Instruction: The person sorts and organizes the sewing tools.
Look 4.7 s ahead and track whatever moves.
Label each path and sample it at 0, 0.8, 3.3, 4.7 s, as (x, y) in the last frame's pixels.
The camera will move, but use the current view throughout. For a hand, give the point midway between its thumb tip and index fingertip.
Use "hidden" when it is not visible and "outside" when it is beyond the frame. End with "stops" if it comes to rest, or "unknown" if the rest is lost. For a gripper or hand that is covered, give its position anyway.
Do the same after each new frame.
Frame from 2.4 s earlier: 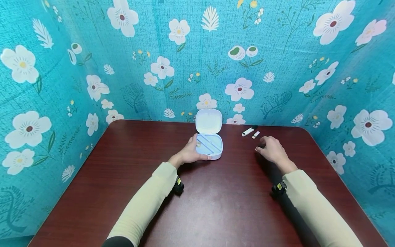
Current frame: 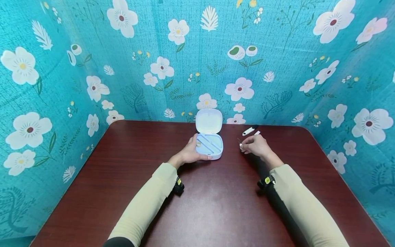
tiny white needle threader: (241, 146) (227, 145) (207, 152) (207, 152)
right hand: (245, 146) (230, 145) unknown

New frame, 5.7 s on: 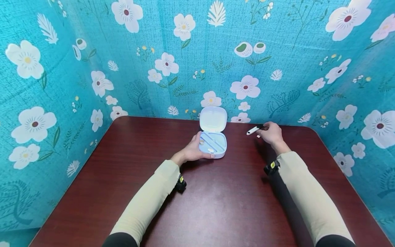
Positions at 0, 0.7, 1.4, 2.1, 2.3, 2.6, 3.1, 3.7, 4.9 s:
small white needle tube: (259, 136) (259, 135) (259, 133) (251, 136) (248, 135) (242, 135) (232, 136) (223, 135) (217, 137)
right hand: (265, 128) (266, 130) (263, 134) (255, 135) (252, 135) (247, 134) (236, 135) (227, 135) (222, 137)

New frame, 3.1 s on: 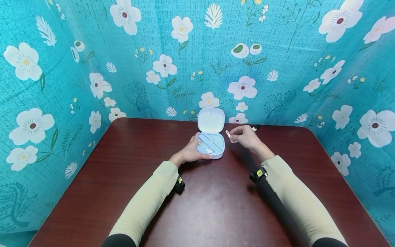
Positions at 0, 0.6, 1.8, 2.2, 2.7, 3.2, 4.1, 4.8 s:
small white needle tube: (230, 136) (221, 135) (215, 137) stops
white thread snips with black tip: (254, 128) (254, 128) (254, 128) (254, 128) hidden hidden (250, 131) (246, 135)
right hand: (233, 135) (224, 135) (219, 137) (227, 131) (240, 126) (252, 128) (257, 127) (251, 131)

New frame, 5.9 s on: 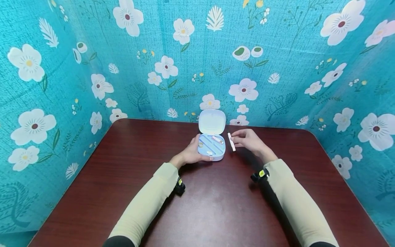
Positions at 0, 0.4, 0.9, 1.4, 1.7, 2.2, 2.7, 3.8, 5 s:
white thread snips with black tip: (231, 141) (223, 138) (215, 139) (210, 140) (209, 143) (208, 143) (213, 145) stops
left hand: (210, 146) (211, 146) (209, 145) (210, 145) (210, 145) (210, 146) (210, 142) (208, 123) (206, 125)
right hand: (235, 137) (227, 137) (220, 138) (217, 142) (216, 144) (215, 146) (224, 135) (228, 119) (226, 125)

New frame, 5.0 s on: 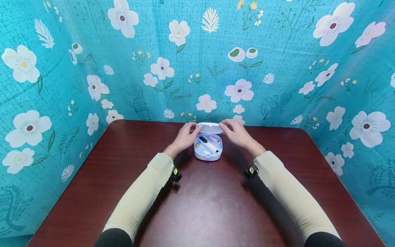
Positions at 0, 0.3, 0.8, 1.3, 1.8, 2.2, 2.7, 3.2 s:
left hand: (203, 125) (205, 128) (204, 132) (205, 137) (205, 143) stops
right hand: (222, 125) (221, 130) (220, 135) (221, 139) (220, 144) stops

